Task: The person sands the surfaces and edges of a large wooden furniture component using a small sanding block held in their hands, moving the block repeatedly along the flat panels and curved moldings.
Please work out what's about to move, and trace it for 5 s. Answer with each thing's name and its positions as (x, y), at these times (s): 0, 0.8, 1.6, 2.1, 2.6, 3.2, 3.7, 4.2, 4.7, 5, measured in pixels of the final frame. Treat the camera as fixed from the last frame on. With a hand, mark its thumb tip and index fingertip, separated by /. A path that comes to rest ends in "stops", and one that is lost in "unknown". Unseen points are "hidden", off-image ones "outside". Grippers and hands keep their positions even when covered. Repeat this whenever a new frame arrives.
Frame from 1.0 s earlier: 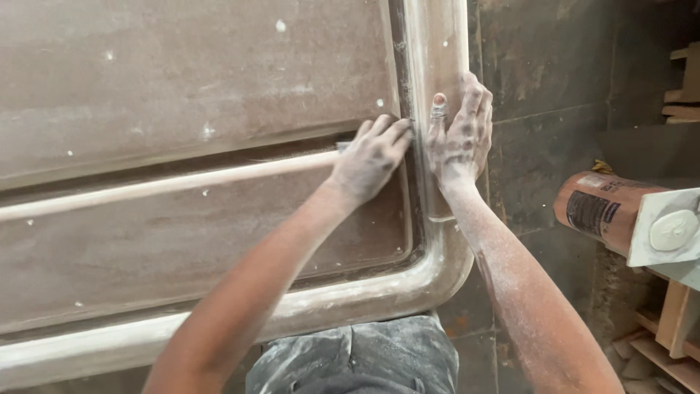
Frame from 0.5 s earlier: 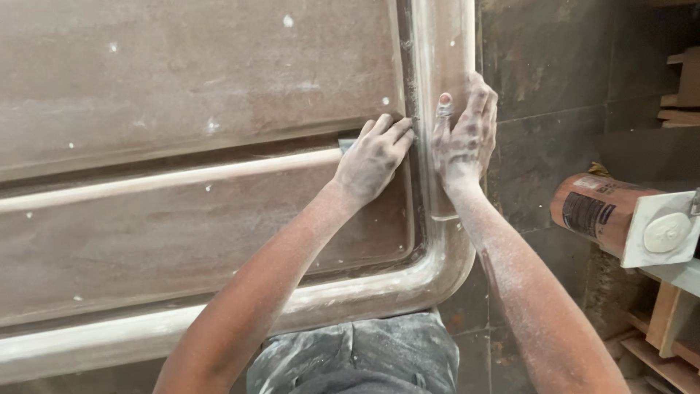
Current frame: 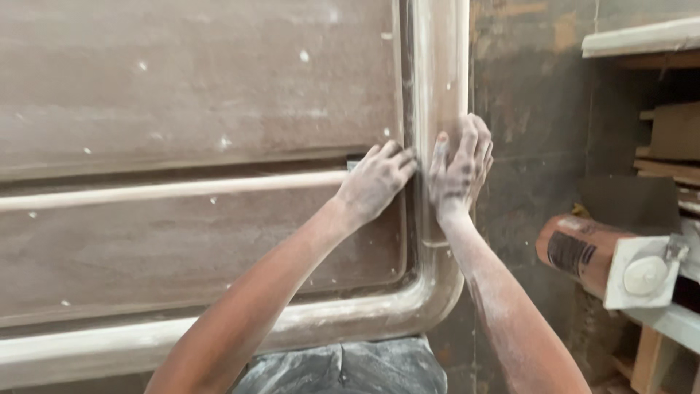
small dark gray sanding block: (354, 165) (388, 98) (344, 15) hidden hidden (407, 11) outside outside outside outside
left hand: (394, 177)/(408, 166) (269, 60)/(261, 27) (237, 40)/(228, 16) (156, 78)/(133, 36) (134, 57)/(104, 29) (136, 60)/(119, 45) (130, 56)/(106, 30) (136, 61)/(111, 40) (78, 78)/(57, 43) (36, 73)/(5, 39)
right hand: (440, 135)/(462, 115) (377, 133)/(384, 103) (324, 61)/(342, 13) (280, 78)/(287, 20) (253, 158)/(263, 106) (405, 41)/(405, 0) outside outside outside outside

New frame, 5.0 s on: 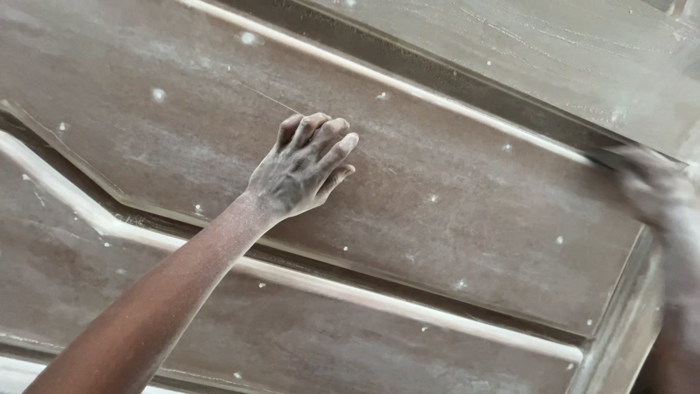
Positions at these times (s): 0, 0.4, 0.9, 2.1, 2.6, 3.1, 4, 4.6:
small dark gray sanding block: (605, 156) (258, 23) (632, 171) (632, 175) (591, 148) (632, 167) (694, 207) outside
left hand: (348, 171)/(352, 143) (266, 105)/(252, 82) (273, 106)/(265, 85) (254, 119)/(242, 90) (480, 240)/(496, 224) (535, 278)/(546, 254) (699, 202)/(679, 189) outside
right hand: (603, 157)/(596, 149) (290, 29)/(274, 18) (642, 170)/(629, 158) (633, 192)/(625, 162) (580, 182)/(593, 149) (632, 178)/(635, 170) outside/(679, 204) (685, 71)/outside

